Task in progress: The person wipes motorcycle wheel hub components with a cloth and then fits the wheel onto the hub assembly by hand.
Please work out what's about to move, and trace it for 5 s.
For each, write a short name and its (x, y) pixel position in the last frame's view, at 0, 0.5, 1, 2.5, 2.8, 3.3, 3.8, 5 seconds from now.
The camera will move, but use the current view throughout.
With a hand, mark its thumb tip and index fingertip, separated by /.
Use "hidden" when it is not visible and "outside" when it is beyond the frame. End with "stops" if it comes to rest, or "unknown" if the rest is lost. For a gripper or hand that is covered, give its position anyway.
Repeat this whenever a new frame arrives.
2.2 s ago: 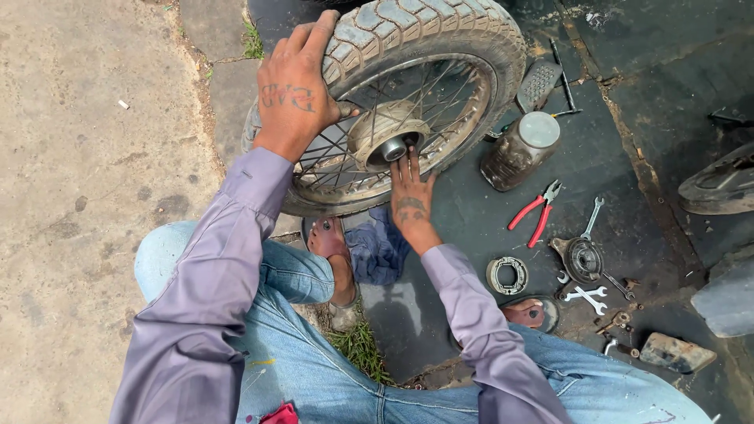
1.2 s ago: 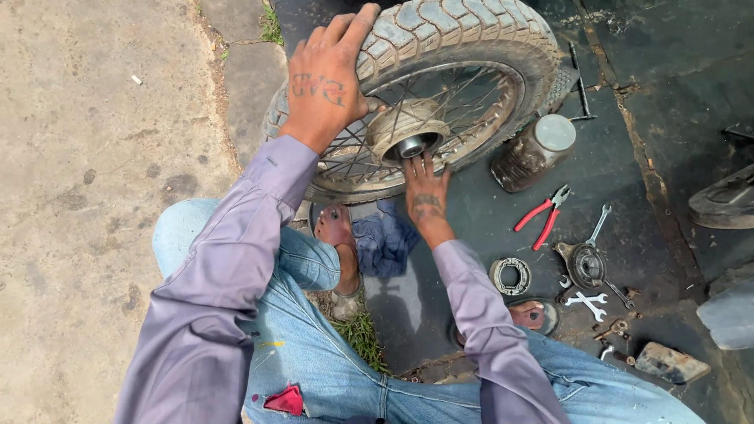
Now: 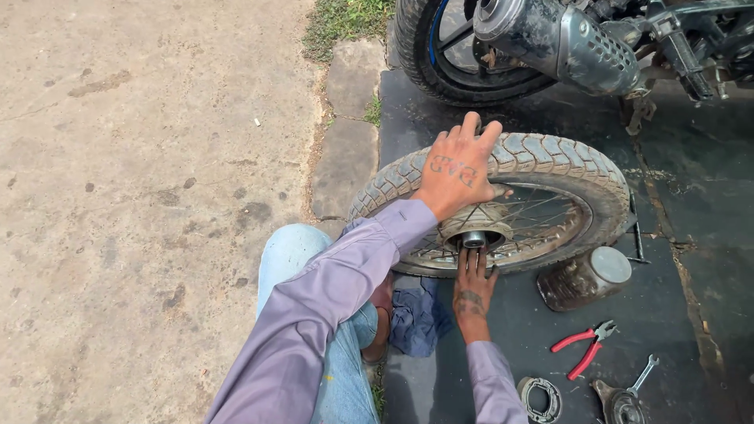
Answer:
spoked motorcycle wheel: (489, 208) (481, 219) (487, 218) (483, 221) (481, 223) (483, 226) (481, 220) (482, 214)
left hand: (497, 190)/(493, 138) (481, 195)/(482, 146) (494, 203)/(485, 156) (483, 193)/(478, 145) (487, 196)/(471, 150) (493, 207)/(474, 158) (483, 197)/(476, 152) (472, 189)/(484, 145)
right hand: (441, 282)/(468, 243) (413, 286)/(453, 249) (412, 274)/(453, 249) (415, 274)/(444, 249) (423, 284)/(450, 257) (416, 292)/(446, 256) (438, 291)/(462, 251) (432, 288)/(456, 246)

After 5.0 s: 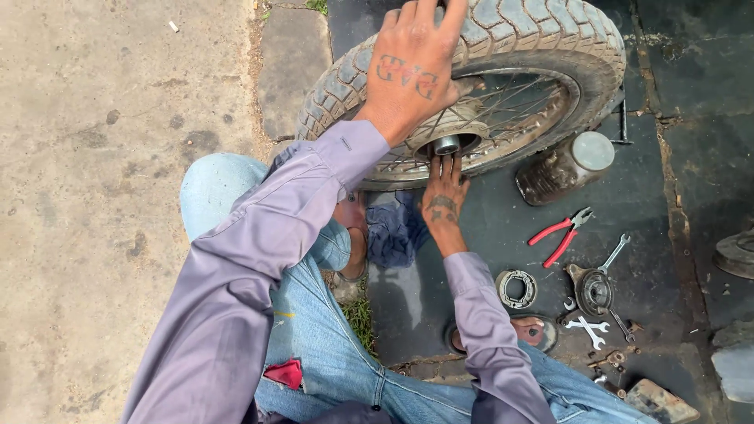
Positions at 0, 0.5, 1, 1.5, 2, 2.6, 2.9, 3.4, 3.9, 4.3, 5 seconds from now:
spoked motorcycle wheel: (462, 99) (464, 94) (487, 95) (513, 96) (505, 122) (461, 134) (467, 103) (467, 106) (455, 104) (467, 107) (458, 107)
left hand: (447, 65)/outside (464, 60)/(463, 7) unknown
right hand: (410, 191)/(433, 141) (384, 173)/(425, 134) (395, 187)/(436, 145) (480, 141)/(464, 139) (477, 146)/(461, 155) (407, 176)/(427, 152) (390, 164)/(429, 136) (395, 163)/(423, 132) (414, 180)/(430, 141) (420, 187)/(439, 149) (400, 186)/(433, 144)

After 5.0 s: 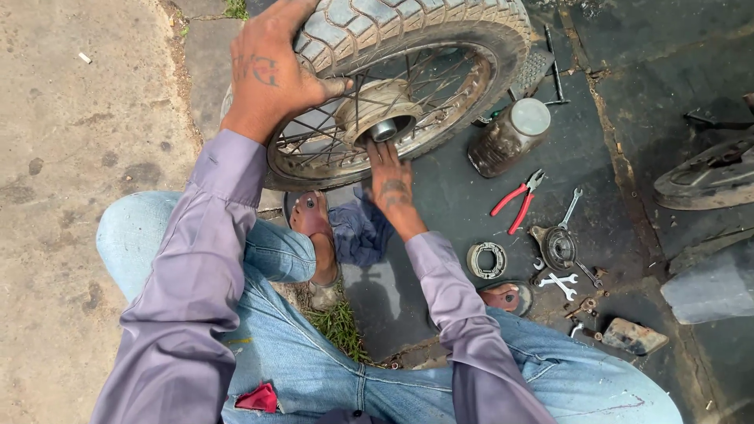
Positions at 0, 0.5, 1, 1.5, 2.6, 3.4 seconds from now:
spoked motorcycle wheel: (379, 92) (375, 90) (374, 90) (368, 96) (406, 92) (418, 98)
left hand: (349, 87)/outside (344, 80)/outside (347, 82)/(319, 3) (341, 82)/(315, 9) (358, 78)/(336, 3) (382, 120)/outside
right hand: (357, 181)/(379, 134) (355, 178)/(372, 133) (334, 177)/(364, 134) (356, 182)/(375, 133) (362, 179)/(374, 137) (397, 139)/(386, 132)

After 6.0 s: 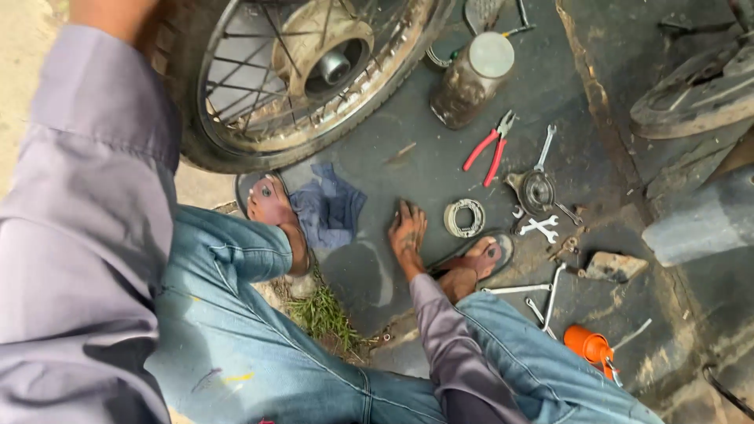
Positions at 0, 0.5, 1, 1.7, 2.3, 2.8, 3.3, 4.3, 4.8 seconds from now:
spoked motorcycle wheel: hidden (345, 42) (321, 39) (305, 30) (315, 25) (334, 28) (356, 30) (318, 27) (329, 29)
blue cloth: (328, 206) (350, 198) (335, 130) (355, 107) (289, 130) (368, 231) (365, 238) (368, 83) (317, 155)
right hand: (388, 205)/(393, 184) (350, 222)/(346, 206) (367, 112)/(374, 93) (380, 113)/(363, 101) (317, 123)/(321, 102) (362, 241)/(376, 235) (354, 243)/(357, 235) (372, 103)/(374, 69) (321, 109)/(341, 95)

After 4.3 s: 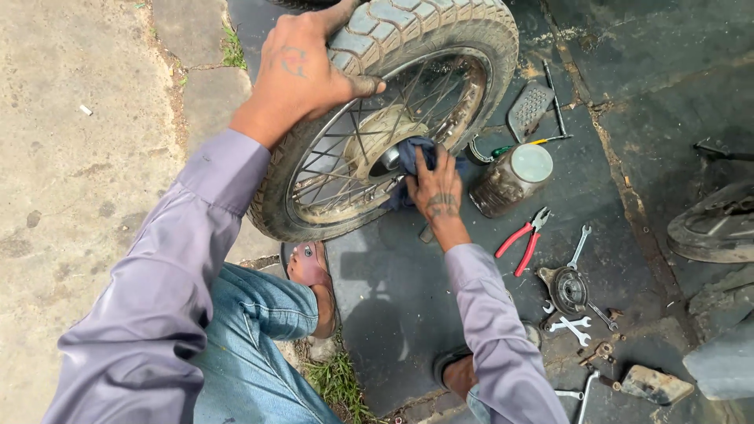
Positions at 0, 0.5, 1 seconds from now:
blue cloth: (415, 165) (356, 218) (370, 249)
left hand: (377, 83)/(352, 1) (382, 96)/(360, 13) (406, 99)/outside
right hand: (413, 179)/(419, 150) (363, 177)/(383, 166) (385, 258)/(400, 236)

